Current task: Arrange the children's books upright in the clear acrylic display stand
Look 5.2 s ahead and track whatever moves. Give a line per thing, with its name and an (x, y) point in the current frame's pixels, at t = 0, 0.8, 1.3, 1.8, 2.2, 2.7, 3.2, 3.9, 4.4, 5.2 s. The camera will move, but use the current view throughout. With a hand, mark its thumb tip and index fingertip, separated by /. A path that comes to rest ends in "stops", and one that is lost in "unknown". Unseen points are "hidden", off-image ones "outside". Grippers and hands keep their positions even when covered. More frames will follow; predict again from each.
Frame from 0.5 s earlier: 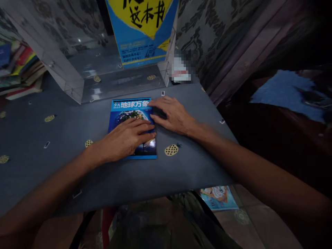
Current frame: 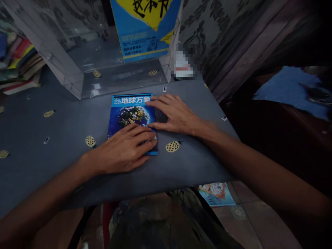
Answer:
blue children's book with Earth on the cover: (132, 123) (133, 121) (133, 121) (132, 124) (133, 124) (133, 123) (133, 123) (135, 123) (129, 128) (123, 127)
left hand: (148, 153)/(158, 145) (151, 148)/(156, 143) (153, 151)/(154, 143) (128, 118)/(132, 110) (122, 113)/(123, 102) (122, 114)/(123, 102) (122, 113)/(124, 102) (122, 114)/(124, 103) (118, 112)/(122, 103) (149, 122)/(148, 108)
right hand: (148, 125)/(144, 105) (154, 134)/(143, 104) (153, 149)/(140, 109) (154, 148)/(139, 110) (142, 125)/(139, 103) (140, 114)/(140, 99) (140, 114)/(140, 99) (142, 109)/(142, 96) (153, 104)/(146, 99) (157, 101)/(148, 96)

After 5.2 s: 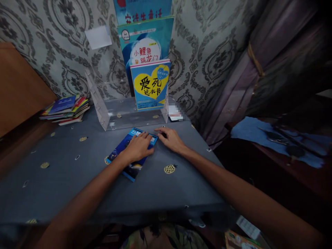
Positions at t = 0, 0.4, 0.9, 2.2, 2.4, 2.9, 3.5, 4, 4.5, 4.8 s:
blue children's book with Earth on the cover: (133, 151) (129, 146) (129, 146) (140, 154) stops
left hand: (152, 149)/(152, 140) (147, 149)/(147, 146) (150, 147)/(148, 146) (133, 137)/(130, 137) (133, 137)/(130, 137) (136, 141)/(141, 138) (137, 140)/(141, 135) (137, 140)/(139, 136) (154, 156)/(158, 149) (154, 155)/(158, 149)
right hand: (158, 135)/(153, 131) (157, 135)/(151, 133) (155, 139)/(148, 137) (148, 153)/(147, 137) (148, 164)/(146, 138) (149, 169)/(144, 140) (150, 168)/(144, 141) (150, 164)/(145, 140) (152, 160)/(147, 135) (150, 142)/(147, 133)

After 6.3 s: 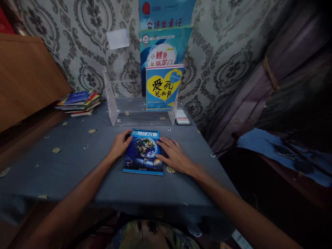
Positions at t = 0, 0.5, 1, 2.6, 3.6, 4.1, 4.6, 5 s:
blue children's book with Earth on the cover: (144, 151) (145, 151) (146, 149) (155, 151) (157, 147) (159, 148) (157, 149) (154, 151)
left hand: (133, 137)/(134, 131) (134, 137)/(135, 134) (135, 137)/(136, 133) (151, 134)/(155, 130) (149, 134)/(153, 134) stops
right hand: (155, 155)/(154, 142) (155, 155)/(154, 142) (160, 145)/(158, 135) (158, 134)/(153, 130) unknown

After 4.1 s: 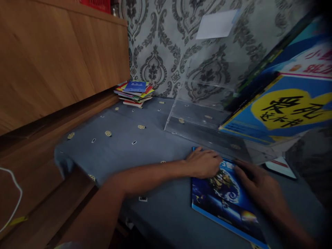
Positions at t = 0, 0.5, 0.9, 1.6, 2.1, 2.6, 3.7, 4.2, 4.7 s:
blue children's book with Earth on the cover: (225, 190) (223, 191) (218, 191) (210, 187) (206, 183) (206, 184) (212, 191) (213, 198) (204, 175)
left hand: (218, 164)/(219, 164) (220, 165)/(219, 162) (218, 166)/(221, 164) (217, 165)/(223, 165) (244, 185)/(231, 167) (237, 177)/(231, 165) (233, 167)/(230, 165) (257, 212)/(241, 186) (229, 197)/(230, 194)

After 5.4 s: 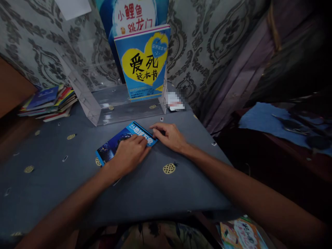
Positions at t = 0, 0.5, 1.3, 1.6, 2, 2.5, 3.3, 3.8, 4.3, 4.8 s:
blue children's book with Earth on the cover: (127, 147) (128, 151) (136, 152) (136, 152) (136, 151) (137, 150) (140, 141) (139, 144) (137, 139) (141, 144)
left hand: (147, 146)/(144, 144) (124, 136)/(120, 131) (126, 139)/(125, 132) (125, 139)/(123, 133) (125, 137)/(126, 131) (125, 136)/(126, 129) (125, 133)/(130, 129) (120, 137)/(126, 130) (116, 125)/(127, 126) (127, 134)/(128, 125)
right hand: (153, 130)/(147, 129) (142, 147)/(142, 147) (142, 161)/(145, 137) (143, 165)/(145, 139) (143, 152)/(145, 135) (145, 146)/(147, 128) (153, 132)/(152, 131) (152, 133)/(152, 130) (153, 134)/(151, 131) (153, 134)/(155, 134)

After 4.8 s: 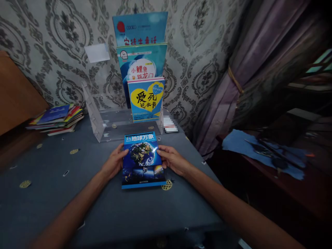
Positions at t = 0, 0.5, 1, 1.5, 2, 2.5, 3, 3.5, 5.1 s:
blue children's book with Earth on the cover: (142, 160) (136, 164) (135, 164) (135, 164) (136, 164) (141, 161) (138, 141) (137, 138) (134, 148)
left hand: (130, 150)/(130, 143) (132, 146)/(135, 140) (157, 167)/(152, 149) (156, 162)/(154, 153) (134, 146)/(134, 141) (135, 139)/(133, 142) (122, 122)/(128, 127) (129, 139)/(128, 137) (136, 151)/(131, 141)
right hand: (153, 151)/(153, 151) (157, 146)/(158, 146) (158, 146)/(157, 145) (160, 142)/(157, 145) (157, 149)/(157, 143) (158, 142)/(159, 142) (151, 129)/(150, 132) (150, 143)/(150, 134) (152, 149)/(150, 136)

